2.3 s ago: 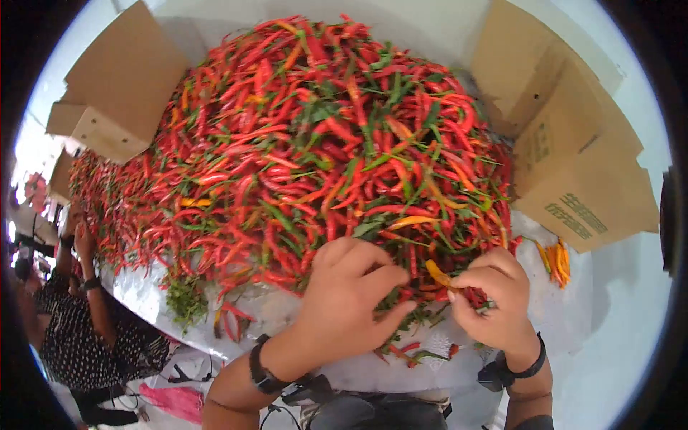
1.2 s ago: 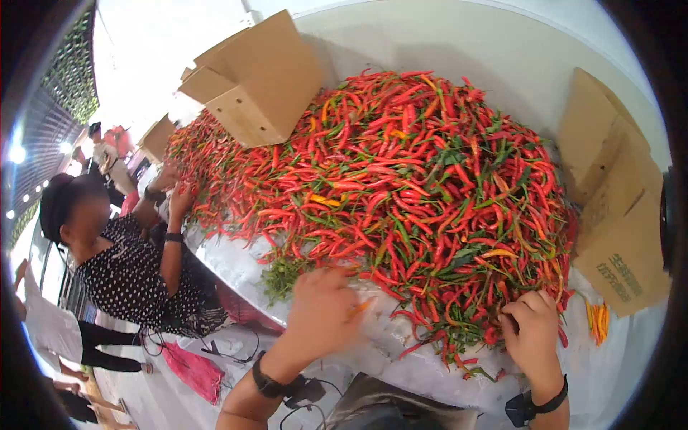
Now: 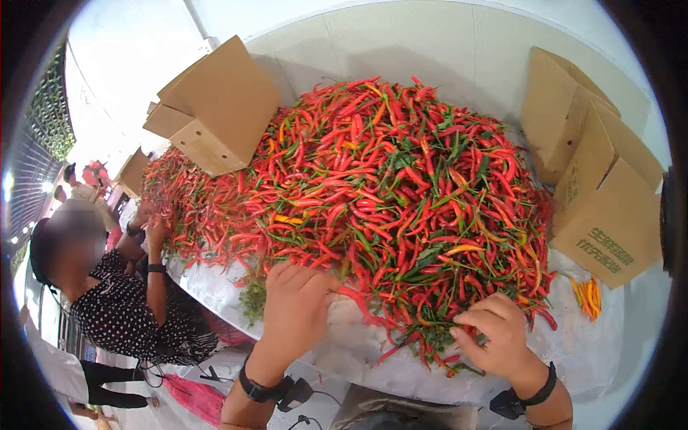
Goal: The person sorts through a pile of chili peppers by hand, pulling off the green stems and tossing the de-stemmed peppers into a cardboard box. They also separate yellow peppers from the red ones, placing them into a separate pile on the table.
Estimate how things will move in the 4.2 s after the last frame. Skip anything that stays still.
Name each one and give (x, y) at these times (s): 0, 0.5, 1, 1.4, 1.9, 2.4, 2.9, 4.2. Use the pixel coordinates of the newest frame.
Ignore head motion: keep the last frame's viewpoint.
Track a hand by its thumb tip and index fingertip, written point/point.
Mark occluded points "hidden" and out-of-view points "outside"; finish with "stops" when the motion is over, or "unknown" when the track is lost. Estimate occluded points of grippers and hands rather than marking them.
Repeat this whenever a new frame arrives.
red chili pepper: (357, 300) (479, 311) (459, 325) (470, 316) (490, 327) (502, 325) (494, 325) (487, 328)
left hand: (332, 297)/(332, 288) (452, 314)/(459, 299) (448, 331)/(441, 326) (443, 321)/(437, 313) (318, 303)/(313, 293) (86, 269)/(81, 268) (334, 275)/(322, 264) (344, 257)/(336, 259)
right hand: (455, 335)/(462, 321) (463, 319)/(477, 296) (456, 335)/(456, 322) (463, 324)/(464, 313) (464, 325)/(469, 316) (477, 313)/(482, 299) (472, 317)/(473, 309) (463, 319)/(464, 312)

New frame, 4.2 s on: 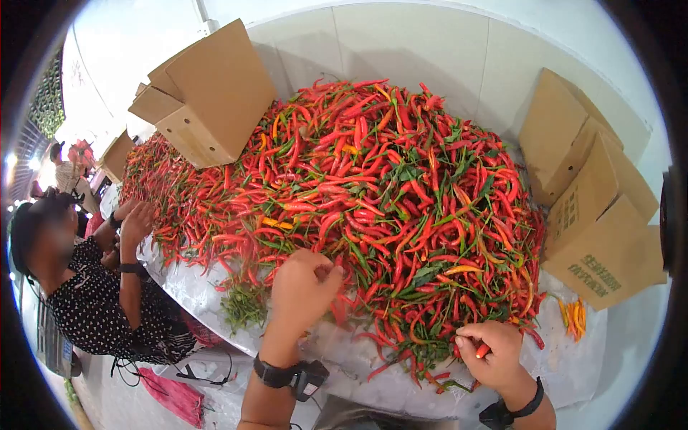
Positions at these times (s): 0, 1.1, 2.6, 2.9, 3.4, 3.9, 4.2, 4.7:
red chili pepper: (483, 350) (589, 339) (510, 321) (500, 323) (488, 328) (465, 366) (472, 364) hidden
small green chili pepper: hidden hidden (485, 305) (468, 323) (460, 344) (445, 358) (452, 359) hidden
left hand: (338, 270)/(329, 271) (420, 285)/(416, 280) (286, 332)/(283, 327) (376, 325)/(375, 300) (438, 333)/(452, 318) (431, 360)/(441, 350) (446, 358)/(443, 349) (423, 302)/(411, 296)
right hand: (459, 340)/(462, 334) (573, 332)/(582, 323) (484, 315)/(489, 302) (468, 321)/(467, 304) (459, 333)/(449, 327) (449, 368)/(453, 358) (457, 365)/(458, 355) unknown

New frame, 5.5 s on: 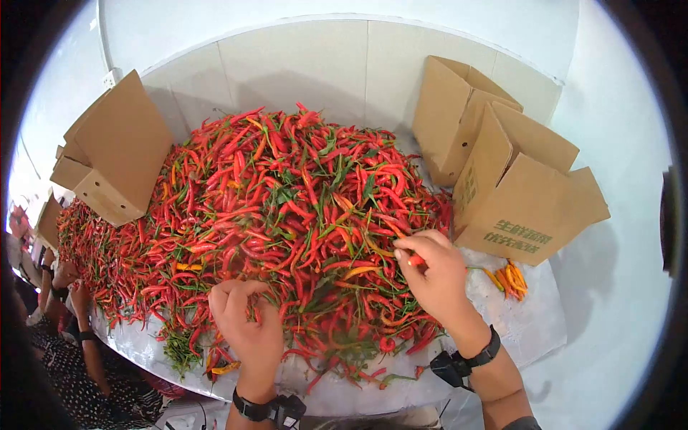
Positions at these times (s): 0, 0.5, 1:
red chili pepper: (417, 260) (403, 280) (449, 234)
left hand: (263, 298)/(262, 292) (313, 308)/(306, 306) (321, 311)/(313, 310)
right hand: (399, 254)/(402, 242) (393, 276)/(395, 269) (440, 243)/(434, 226)

